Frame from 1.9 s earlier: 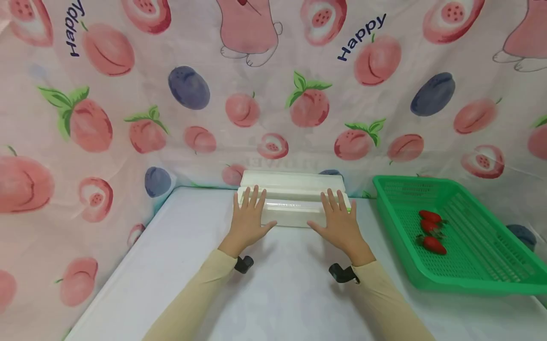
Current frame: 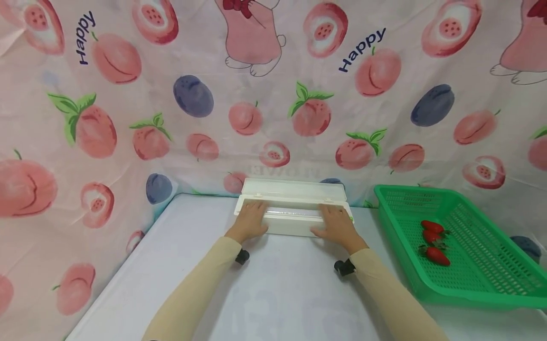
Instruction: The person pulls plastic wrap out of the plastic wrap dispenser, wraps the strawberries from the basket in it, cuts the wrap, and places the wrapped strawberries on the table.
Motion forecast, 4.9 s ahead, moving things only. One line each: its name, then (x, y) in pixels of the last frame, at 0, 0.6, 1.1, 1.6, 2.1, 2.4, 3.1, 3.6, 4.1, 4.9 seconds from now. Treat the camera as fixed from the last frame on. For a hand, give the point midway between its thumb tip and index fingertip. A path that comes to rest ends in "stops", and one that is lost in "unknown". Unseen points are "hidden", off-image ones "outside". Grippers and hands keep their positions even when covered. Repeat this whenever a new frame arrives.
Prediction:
clear plastic wrap: (293, 213) (294, 213) (295, 212) (295, 209) (295, 206) (295, 206) (295, 202) (295, 200) (295, 197) (295, 192)
left hand: (269, 214) (268, 215) (270, 207) (257, 201) (253, 198) (249, 196) (248, 186) (247, 182) (245, 178) (243, 169)
right hand: (316, 217) (323, 220) (325, 212) (335, 211) (341, 206) (342, 202) (346, 193) (349, 189) (351, 184) (354, 174)

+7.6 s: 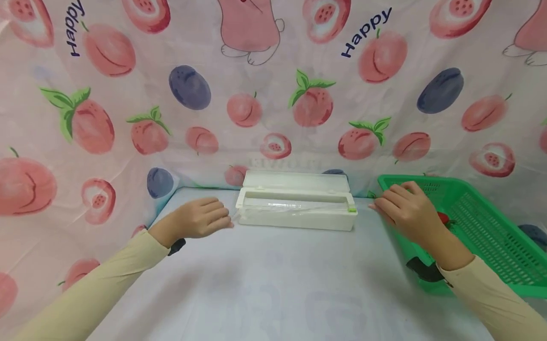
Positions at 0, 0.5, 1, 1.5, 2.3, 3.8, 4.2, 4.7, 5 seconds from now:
clear plastic wrap: (299, 210) (298, 245) (296, 250) stops
left hand: (233, 221) (233, 274) (237, 281) (240, 284) (247, 269) (245, 202) (246, 202) unknown
right hand: (375, 206) (366, 274) (357, 294) (353, 297) (344, 281) (434, 198) (440, 210) (446, 220) (444, 233)

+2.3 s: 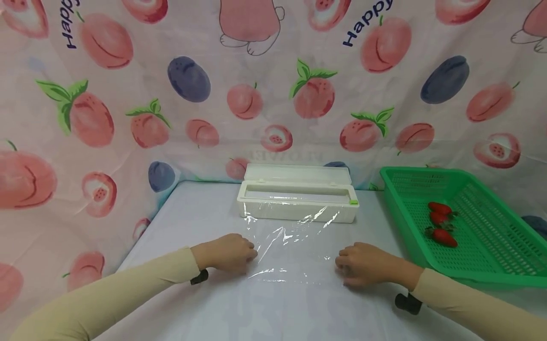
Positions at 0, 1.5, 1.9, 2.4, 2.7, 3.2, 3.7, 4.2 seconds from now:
red strawberry: (444, 238) (444, 238) (444, 238) (444, 238) (442, 236) (425, 231) (422, 228) (419, 220)
left hand: (249, 262) (246, 195) (247, 195) unknown
right hand: (345, 273) (437, 190) (443, 203) (449, 212) (446, 226) (429, 224) (414, 223) (412, 223)

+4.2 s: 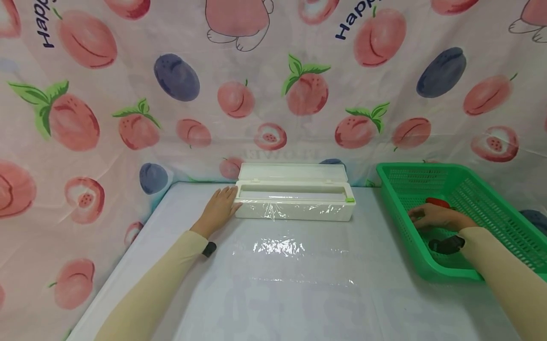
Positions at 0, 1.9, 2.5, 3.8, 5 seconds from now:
red strawberry: (416, 219) (397, 183) (321, 224) (299, 256) (299, 253)
right hand: (409, 221) (389, 177) (317, 219) (296, 249) (351, 280)

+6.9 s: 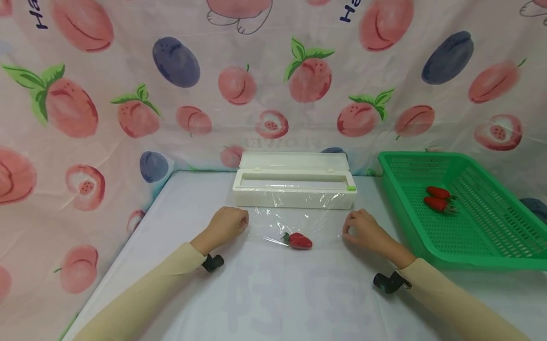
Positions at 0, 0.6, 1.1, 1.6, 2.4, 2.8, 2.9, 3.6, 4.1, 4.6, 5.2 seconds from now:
clear plastic wrap: (296, 224) (295, 227) (297, 226) (296, 223) (297, 221) (297, 218) (297, 217) (299, 209) stops
red strawberry: (300, 242) (300, 242) (300, 240) (300, 239) (300, 238) (301, 234) (301, 232) (301, 225) (302, 223) stops
left hand: (247, 224) (247, 230) (286, 232) (292, 237) (295, 236) (297, 233) (296, 231) (294, 222) (296, 223) stops
right hand: (347, 235) (346, 240) (318, 233) (306, 234) (304, 239) (305, 235) (304, 233) (305, 224) (305, 224) (306, 222) (311, 221)

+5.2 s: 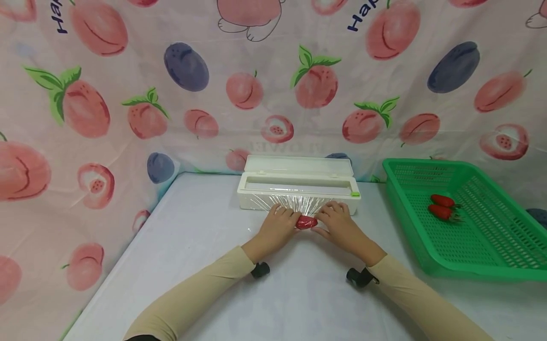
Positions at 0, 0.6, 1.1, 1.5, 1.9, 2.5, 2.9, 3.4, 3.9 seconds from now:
red strawberry: (306, 223) (306, 225) (306, 218) (310, 212) (308, 206) (306, 216) stops
left hand: (301, 222) (301, 224) (302, 217) (303, 207) (301, 205) (298, 214) (298, 216) (298, 219) (308, 208)
right hand: (314, 225) (310, 226) (311, 219) (314, 211) (313, 207) (314, 218) (314, 219) (318, 219) (341, 195)

